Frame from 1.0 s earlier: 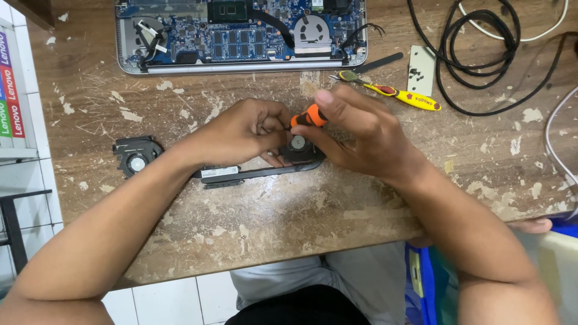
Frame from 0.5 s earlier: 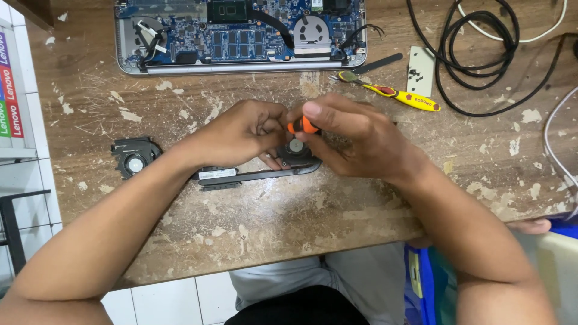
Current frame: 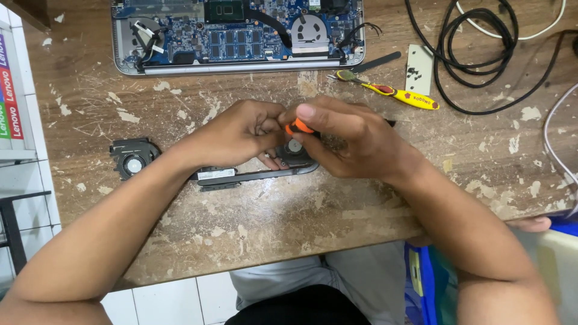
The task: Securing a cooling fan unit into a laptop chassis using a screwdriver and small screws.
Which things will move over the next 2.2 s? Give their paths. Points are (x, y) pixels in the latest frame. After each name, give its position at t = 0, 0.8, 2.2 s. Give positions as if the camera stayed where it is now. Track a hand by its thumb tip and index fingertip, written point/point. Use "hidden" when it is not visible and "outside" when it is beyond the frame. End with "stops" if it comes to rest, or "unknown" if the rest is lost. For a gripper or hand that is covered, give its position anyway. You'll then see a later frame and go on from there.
orange and black screwdriver: (300, 125) (300, 121) (306, 109)
right hand: (292, 135)/(297, 110) (297, 131)/(300, 104) (297, 126)/(315, 83)

